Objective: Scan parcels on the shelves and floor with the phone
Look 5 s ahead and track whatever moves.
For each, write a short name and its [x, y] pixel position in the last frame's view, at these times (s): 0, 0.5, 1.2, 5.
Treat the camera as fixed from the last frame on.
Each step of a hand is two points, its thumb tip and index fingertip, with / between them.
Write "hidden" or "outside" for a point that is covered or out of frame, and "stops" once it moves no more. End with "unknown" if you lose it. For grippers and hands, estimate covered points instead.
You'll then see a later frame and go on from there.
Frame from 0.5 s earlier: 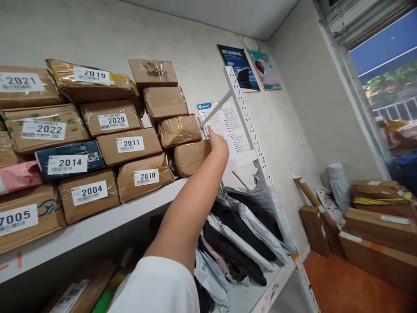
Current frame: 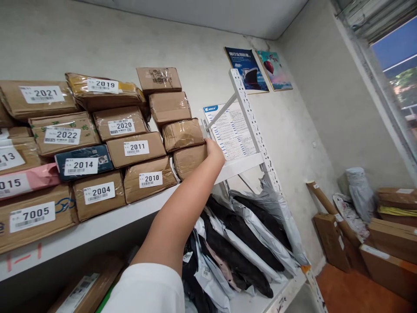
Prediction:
left hand: [223, 155]/[216, 153] [226, 164]/[217, 154] outside unknown

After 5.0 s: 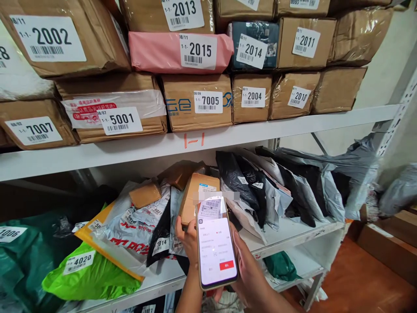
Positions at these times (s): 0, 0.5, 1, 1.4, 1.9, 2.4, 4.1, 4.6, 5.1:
smartphone: [216, 241] [219, 242] [232, 246] [250, 248] [285, 246] [383, 256] outside outside outside
flat brown cardboard box with white label: hidden hidden [204, 197] [212, 202] [228, 218] [283, 226] outside [414, 113] [386, 92]
right hand: [234, 229]/[218, 217] [235, 230]/[219, 217] [245, 256]/[234, 221] [263, 287]/[252, 226] [303, 280]/[288, 226] [403, 283]/[388, 243] outside outside outside

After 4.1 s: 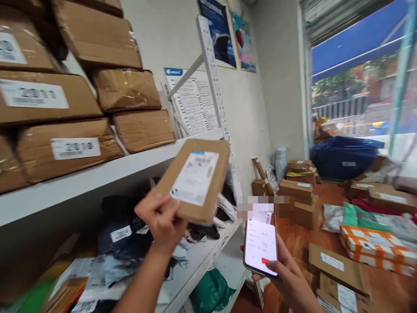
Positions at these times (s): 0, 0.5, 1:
smartphone: [261, 240] [316, 248] [303, 257]
flat brown cardboard box with white label: [194, 180] [197, 146] [199, 127]
right hand: [265, 259]/[266, 228] [322, 280]/[323, 236] [304, 270]/[315, 250]

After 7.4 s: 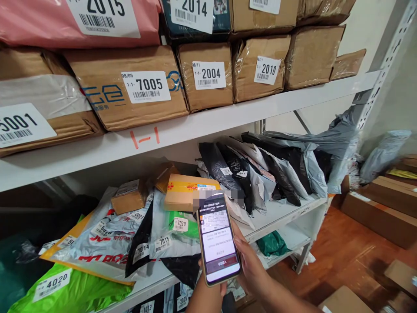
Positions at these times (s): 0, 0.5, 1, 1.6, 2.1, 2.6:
smartphone: [218, 237] [232, 236] [239, 240] [258, 244] [295, 249] outside
long cardboard box with yellow DHL tape: hidden [194, 194] [198, 196] [197, 196] [196, 204] [212, 228]
right hand: [233, 235]/[220, 212] [240, 253]/[233, 217] [245, 238]/[235, 223] [273, 282]/[259, 225] [309, 287]/[301, 230] outside/[389, 295]

